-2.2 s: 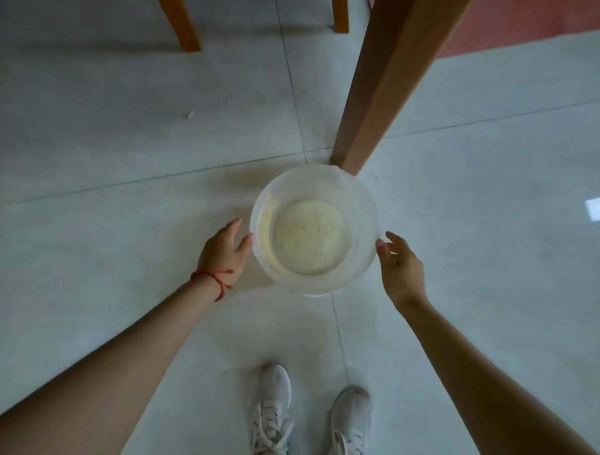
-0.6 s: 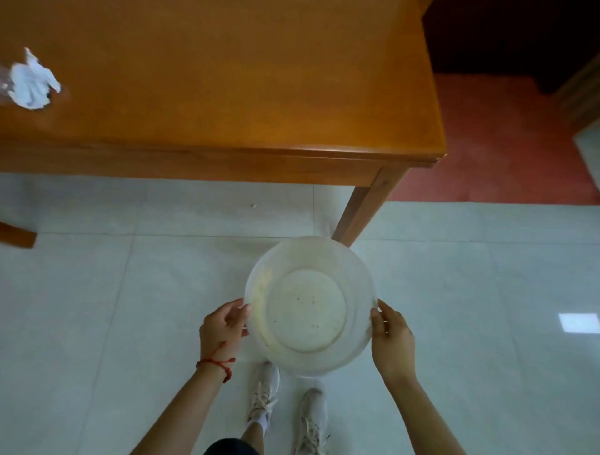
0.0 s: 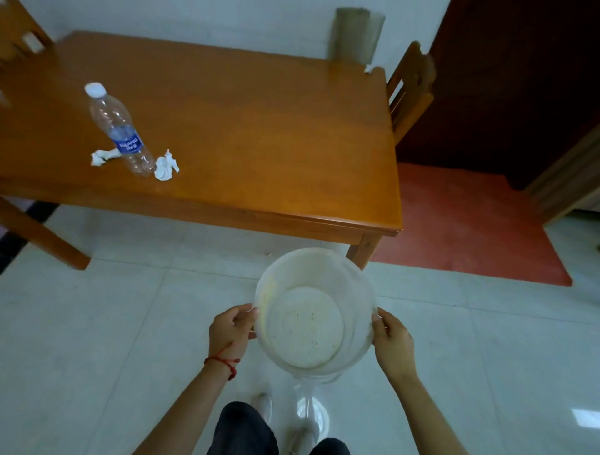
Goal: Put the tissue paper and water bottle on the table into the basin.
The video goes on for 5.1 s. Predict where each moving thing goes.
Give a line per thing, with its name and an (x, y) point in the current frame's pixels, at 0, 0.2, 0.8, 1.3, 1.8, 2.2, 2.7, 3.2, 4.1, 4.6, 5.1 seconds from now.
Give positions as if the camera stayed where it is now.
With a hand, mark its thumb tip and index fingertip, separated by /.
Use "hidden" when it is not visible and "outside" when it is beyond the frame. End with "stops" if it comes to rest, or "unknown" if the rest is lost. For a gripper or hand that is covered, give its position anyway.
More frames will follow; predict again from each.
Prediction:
translucent plastic basin: (315, 312) (303, 308) (153, 325) (85, 309) (75, 256) (66, 242) (83, 237) (93, 231) (89, 230) (86, 230) (79, 229)
crumpled white tissue: (166, 166) (166, 166) (166, 166) (166, 166) (166, 166) (166, 166) (166, 166) (166, 166) (95, 206) (84, 251) (78, 250)
left hand: (256, 308)/(253, 303) (242, 312)/(240, 307) (80, 354)/(85, 348) (4, 342)/(13, 337) (7, 276)/(15, 278) (9, 255)/(18, 256) (31, 244)/(35, 249) (40, 240)/(41, 242) (33, 244)/(36, 242) (29, 242)/(35, 245) (20, 243)/(27, 245)
right hand: (377, 315)/(364, 312) (367, 305)/(356, 300) (216, 297)/(208, 305) (145, 276)/(139, 278) (128, 228)/(125, 231) (118, 220)/(116, 227) (133, 220)/(141, 221) (151, 159)/(166, 149) (81, 207)/(92, 199) (94, 119)/(128, 101) (63, 92)/(92, 84)

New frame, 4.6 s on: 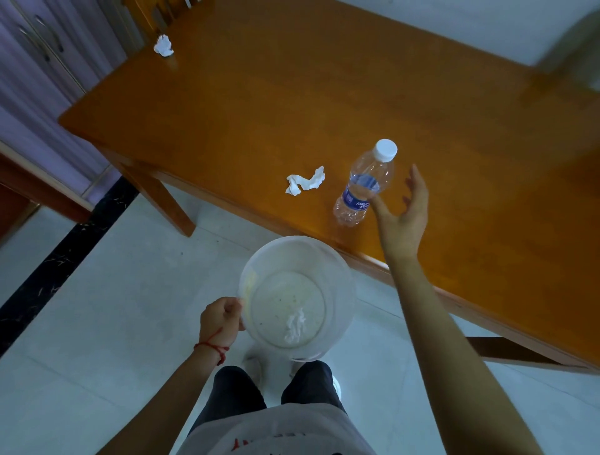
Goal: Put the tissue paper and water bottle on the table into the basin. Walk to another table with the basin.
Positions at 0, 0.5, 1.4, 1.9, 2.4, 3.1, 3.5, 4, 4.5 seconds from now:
translucent plastic basin: (297, 298) (293, 299) (268, 298) (242, 285) (234, 268) (228, 267) (198, 282) (115, 334) (12, 394)
clear water bottle with blue label: (363, 186) (351, 179) (275, 293) (251, 283) (240, 269) (235, 266) (205, 283) (130, 325) (41, 376)
long twisted white tissue: (306, 182) (306, 182) (306, 182) (306, 182) (300, 181) (251, 208) (198, 267) (139, 375) (40, 440)
left hand: (239, 299)/(246, 306) (233, 301)/(240, 306) (205, 305)/(212, 309) (182, 294)/(190, 301) (182, 290)/(189, 294) (178, 296)/(188, 297) (151, 329)/(158, 326) (70, 410)/(77, 404) outside
right hand: (367, 187)/(410, 166) (359, 157)/(382, 141) (263, 262)/(284, 242) (293, 199)/(308, 190) (286, 182)/(301, 162) (246, 211)/(246, 203) (185, 277)/(179, 259) (150, 269)/(151, 257) (48, 315)/(69, 321)

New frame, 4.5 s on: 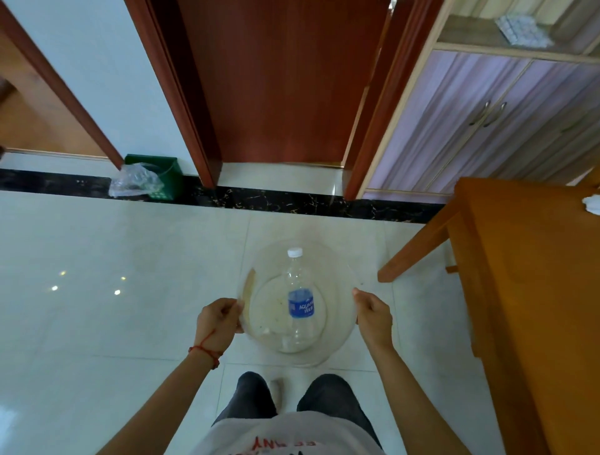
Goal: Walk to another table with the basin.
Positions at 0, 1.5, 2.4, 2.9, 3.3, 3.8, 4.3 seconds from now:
translucent plastic basin: (299, 303) (324, 121) (411, 116) (461, 122) (495, 126) (527, 140) (536, 143)
clear water bottle with blue label: (300, 299) (326, 121) (414, 117) (461, 124) (495, 128) (529, 141) (538, 146)
long twisted white tissue: (273, 338) hidden (384, 117) (431, 118) (466, 120) (499, 132) (509, 134)
left hand: (239, 303)/(246, 309) (292, 101)/(294, 106) (399, 85)/(391, 95) (454, 96)/(443, 101) (493, 101)/(479, 107) (521, 116)/(514, 115) (531, 124)/(524, 119)
right hand: (353, 289)/(348, 299) (363, 132)/(357, 138) (446, 136)/(438, 144) (488, 147)/(480, 150) (519, 151)/(509, 153) (554, 165)/(540, 169) (555, 168)/(545, 170)

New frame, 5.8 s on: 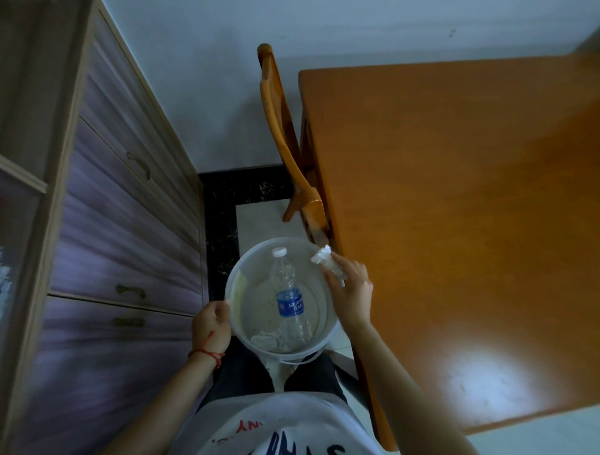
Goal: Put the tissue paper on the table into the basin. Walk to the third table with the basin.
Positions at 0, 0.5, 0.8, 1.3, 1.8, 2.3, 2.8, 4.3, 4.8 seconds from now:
translucent plastic basin: (284, 299) (281, 302) (272, 309) (257, 343) (259, 408) outside outside outside outside
clear water bottle with blue label: (289, 298) (286, 300) (277, 306) (261, 341) (267, 405) outside outside outside outside
long twisted white tissue: (265, 341) (265, 346) (259, 354) (236, 391) (226, 450) outside outside outside outside
crumpled white tissue: (327, 261) (311, 288) (301, 304) (284, 337) (296, 411) outside outside outside outside
left hand: (225, 298)/(231, 309) (220, 308)/(227, 322) (209, 320)/(216, 336) (187, 352)/(194, 362) (196, 385)/(196, 404) (239, 426)/(239, 439) outside outside outside
right hand: (323, 271)/(330, 255) (310, 285)/(320, 263) (328, 282)/(329, 270) (316, 320)/(313, 309) (325, 409)/(328, 394) outside outside outside outside

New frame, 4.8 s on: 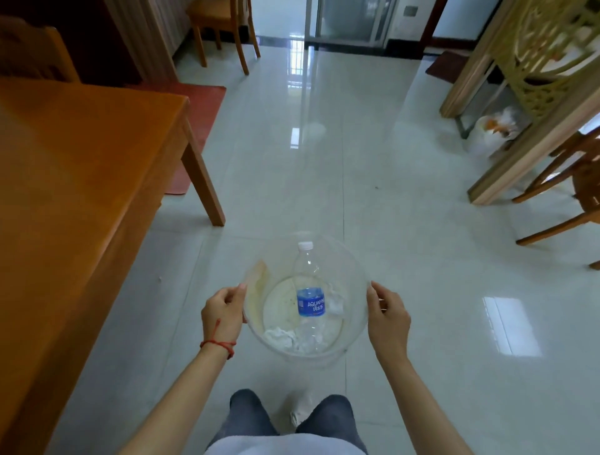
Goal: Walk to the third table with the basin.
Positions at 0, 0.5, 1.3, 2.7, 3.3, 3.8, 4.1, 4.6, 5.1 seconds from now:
translucent plastic basin: (306, 296) (295, 170) (293, 59) (174, 7) (121, 14) (64, 1) outside (3, 12) outside
clear water bottle with blue label: (310, 297) (299, 171) (295, 59) (176, 6) (122, 14) (66, 1) outside (2, 11) outside
long twisted white tissue: (279, 338) (276, 196) (284, 77) (184, 19) (136, 25) (79, 12) (52, 7) (26, 16) (9, 27)
crumpled white tissue: (334, 303) (316, 173) (308, 57) (182, 1) (128, 8) outside outside (1, 4) outside
left hand: (242, 283)/(248, 295) (247, 160)/(252, 171) (256, 57)/(261, 63) (152, 8)/(162, 20) (103, 23)/(113, 31) (43, 10)/(54, 12) (20, 14)/(28, 10) outside/(9, 25) outside
right hand: (371, 287)/(367, 282) (345, 162)/(344, 163) (326, 48)/(324, 50) outside (129, 0)/(125, 2) outside outside outside outside

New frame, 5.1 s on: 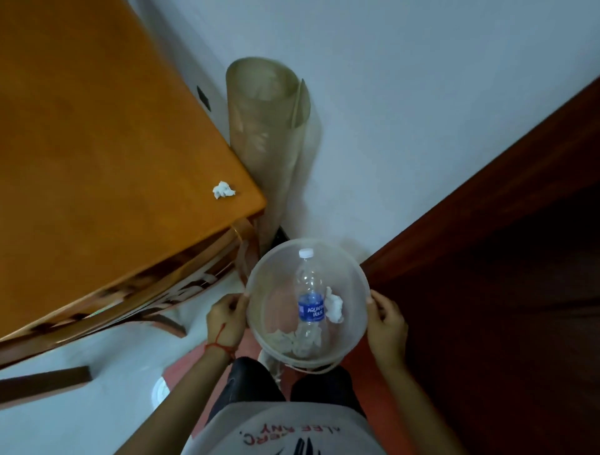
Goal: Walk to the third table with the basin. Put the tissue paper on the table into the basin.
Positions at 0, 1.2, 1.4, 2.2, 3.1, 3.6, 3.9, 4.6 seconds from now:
translucent plastic basin: (307, 303) (295, 288) (290, 290) (288, 290) (294, 297) (292, 312) (277, 355) outside
clear water bottle with blue label: (310, 303) (295, 289) (290, 292) (284, 294) (291, 299) (291, 315) (275, 356) outside
long twisted white tissue: (280, 341) (298, 335) (295, 338) hidden hidden (305, 363) (297, 408) outside
crumpled white tissue: (334, 306) (313, 279) (309, 283) (300, 284) (307, 290) (308, 304) (293, 340) outside
small white tissue wad: (223, 190) (223, 190) (223, 190) (221, 190) (289, 252) (291, 295) hidden hidden
left hand: (248, 289)/(253, 300) (240, 310)/(249, 321) (235, 315)/(245, 329) (235, 320)/(246, 333) (241, 326)/(253, 339) (241, 360)/(253, 365) (224, 421)/(242, 426) outside
right hand: (369, 300)/(369, 290) (333, 246)/(327, 244) (326, 243)/(319, 245) (220, 184)/(213, 170) (286, 259)/(279, 248) (317, 252)/(309, 239) (295, 282)/(288, 286) outside

